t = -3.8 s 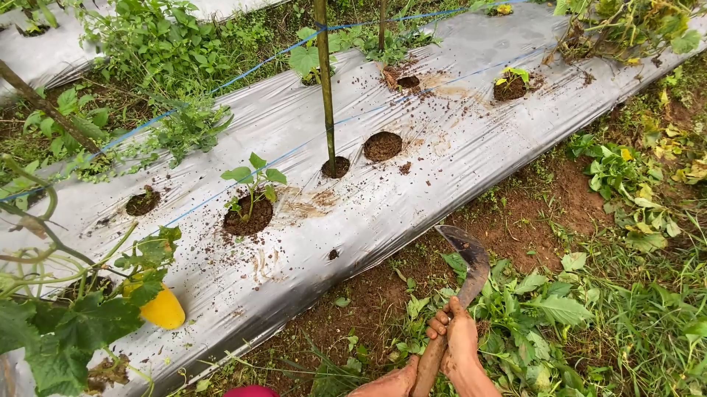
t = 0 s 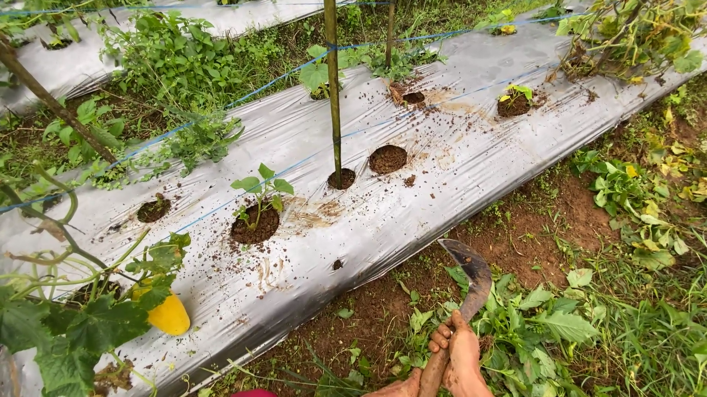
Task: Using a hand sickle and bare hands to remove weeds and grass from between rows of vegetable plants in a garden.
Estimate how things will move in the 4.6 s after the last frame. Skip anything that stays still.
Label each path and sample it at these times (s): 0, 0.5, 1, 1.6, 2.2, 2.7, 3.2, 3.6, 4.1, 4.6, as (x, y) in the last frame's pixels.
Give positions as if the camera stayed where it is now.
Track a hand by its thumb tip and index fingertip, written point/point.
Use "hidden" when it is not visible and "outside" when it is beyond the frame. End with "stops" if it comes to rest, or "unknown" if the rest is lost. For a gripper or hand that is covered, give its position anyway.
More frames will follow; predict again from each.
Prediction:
hand sickle with wooden handle: (465, 313) (479, 311) (474, 314) (468, 315) (461, 306) (460, 305) (485, 304) (525, 290) (502, 352) (481, 310)
right hand: (454, 317)/(450, 325) (469, 310)/(462, 319) (465, 316)/(459, 323) (465, 324)/(458, 320) (462, 319)/(457, 318) (464, 323)/(453, 314) (470, 307)/(463, 309) (507, 290)/(504, 299) (485, 355)/(475, 369) (466, 313)/(460, 321)

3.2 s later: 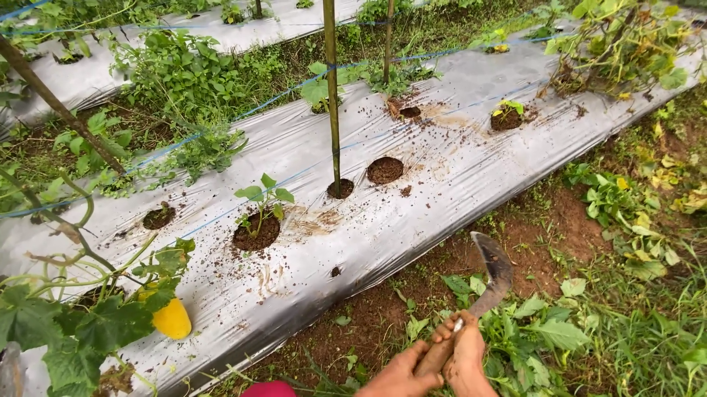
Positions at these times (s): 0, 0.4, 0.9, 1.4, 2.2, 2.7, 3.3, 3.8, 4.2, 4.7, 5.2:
hand sickle with wooden handle: (476, 309) (513, 295) (489, 360) (464, 323) (474, 337) outside outside outside (582, 386) (557, 391) (532, 391)
left hand: (438, 374)/(439, 354) (392, 325)/(385, 297) (354, 365)/(355, 335) (309, 376)/(324, 348) (367, 335)/(369, 312) outside outside outside outside outside outside
right hand: (462, 312)/(455, 315) (499, 297)/(496, 306) (480, 363)/(471, 377) (461, 321)/(455, 329) (465, 315)/(459, 319) outside outside (678, 357)/(680, 375) (549, 356)/(551, 346) (523, 365)/(525, 366) (519, 385)/(530, 391)

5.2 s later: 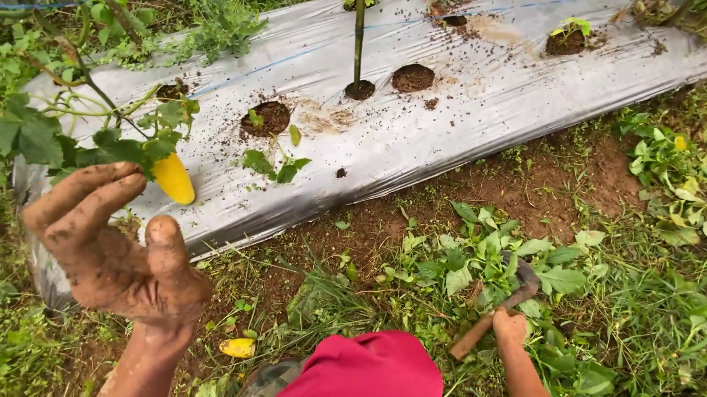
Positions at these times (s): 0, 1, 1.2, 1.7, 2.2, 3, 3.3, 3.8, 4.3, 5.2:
small hollow yellow cucumber piece: (237, 347) (237, 347) (237, 347) (244, 358) (317, 245) (355, 194) (379, 190) (428, 202) (465, 196) (459, 206)
left hand: (155, 218)/(132, 187) (215, 369)/(234, 338) (222, 358)/(235, 334) (239, 373)/(255, 348) (313, 268)/(318, 241) (345, 217)/(350, 192) (373, 230)/(374, 190) (390, 277)/(396, 221) (407, 263)/(416, 198) (443, 224)/(453, 190)
right hand: (500, 308)/(510, 316) (487, 307)/(498, 302) (487, 308)/(499, 303) (486, 309)/(500, 305) (495, 306)/(505, 302) (446, 259)/(443, 243) (414, 243)/(412, 228) (414, 216)/(430, 208) (446, 215)/(467, 197) (442, 224)/(459, 190)

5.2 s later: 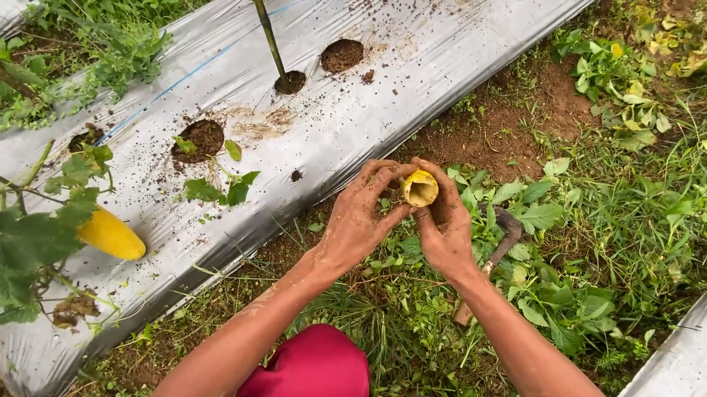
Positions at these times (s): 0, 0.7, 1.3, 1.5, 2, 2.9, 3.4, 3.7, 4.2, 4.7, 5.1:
small hollow yellow cucumber piece: (420, 189) (402, 222) (397, 214) (397, 211) (395, 208) outside (287, 25) (328, 61) (373, 93) (369, 111) (366, 105)
left hand: (413, 206)/(413, 167) (407, 223)/(398, 223) (404, 215)/(395, 220) (403, 215)/(391, 214) (405, 211)/(390, 210) outside/(272, 0) (284, 3)/(293, 23) (330, 47)/(319, 52) (397, 105)/(361, 79) (387, 116)/(360, 93) (377, 118)/(355, 90)
right hand: (413, 205)/(419, 166) (400, 229)/(403, 219) (397, 232)/(400, 224) (397, 227)/(401, 218) (400, 223)/(405, 215) (391, 218)/(399, 196) (396, 220)/(401, 200) (401, 218)/(404, 199) (404, 216)/(409, 194) stops

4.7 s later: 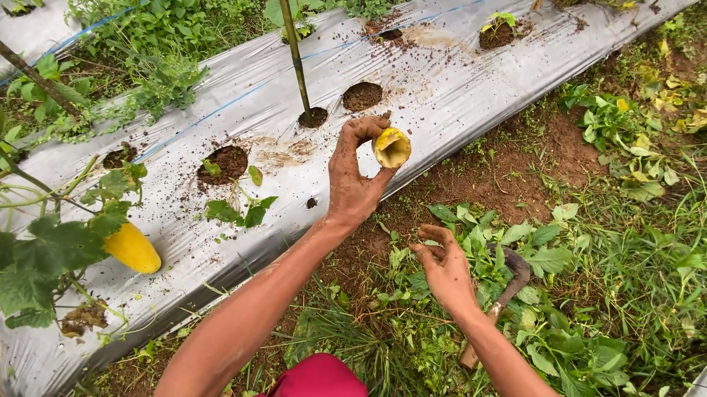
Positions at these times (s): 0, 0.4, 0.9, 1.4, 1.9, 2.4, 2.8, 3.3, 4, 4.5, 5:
hand sickle with wooden handle: (502, 302) (502, 302) (502, 302) (502, 302) (502, 302) (502, 302) (502, 302) (504, 301) (505, 306) (501, 302) (534, 270)
small hollow yellow cucumber piece: (391, 148) (388, 142) (382, 170) (391, 176) (396, 192) (391, 203) (382, 210) (375, 212) (378, 251) (452, 256) (452, 256)
left hand: (407, 154)/(384, 132) (398, 155)/(380, 128) (385, 169)/(374, 171) (392, 171)/(386, 178) (402, 181)/(389, 189) (391, 189)/(386, 201) (384, 195)/(388, 201) (395, 202)/(400, 204) (396, 261)/(381, 252) (407, 216)/(396, 195) (379, 212)/(381, 186)
right hand: (418, 249)/(424, 229) (420, 249)/(425, 229) (423, 249)/(424, 232) (423, 248)/(424, 231) (422, 245)/(424, 229) (420, 246)/(421, 232) (456, 273)/(460, 263) (496, 315)/(504, 310) (484, 322)/(502, 332) (474, 319)/(493, 337) (510, 291)/(514, 287)

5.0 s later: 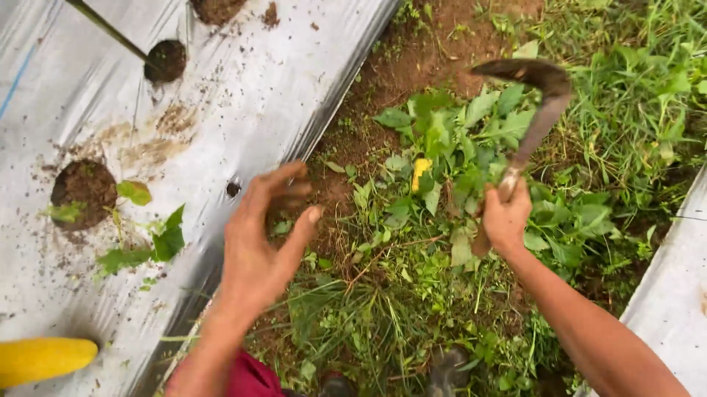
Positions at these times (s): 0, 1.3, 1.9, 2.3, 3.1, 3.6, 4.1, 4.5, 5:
hand sickle with wooden handle: (516, 165) (460, 230) (462, 218) (465, 157) (421, 170) (418, 167) (418, 167) (418, 167) (425, 161)
large whole yellow cucumber: (39, 360) (39, 360) (39, 360) (39, 360) (39, 360) (51, 348) (56, 337) (80, 326) (52, 329)
left hand: (318, 212)/(305, 167) (370, 204)/(370, 176) (323, 242)/(324, 211) (291, 271)/(294, 238) (66, 366)/(24, 392) (41, 334)/(23, 358) (46, 329)/(23, 350) (35, 360)/(50, 333) (53, 318)/(24, 378)
right hand: (490, 189)/(494, 183) (446, 260)/(458, 251) (461, 236)/(475, 223) (453, 179)/(461, 179) (390, 193)/(418, 179) (357, 208)/(361, 188) (354, 196)/(360, 175) (364, 184)/(371, 166) (404, 179)/(428, 175)

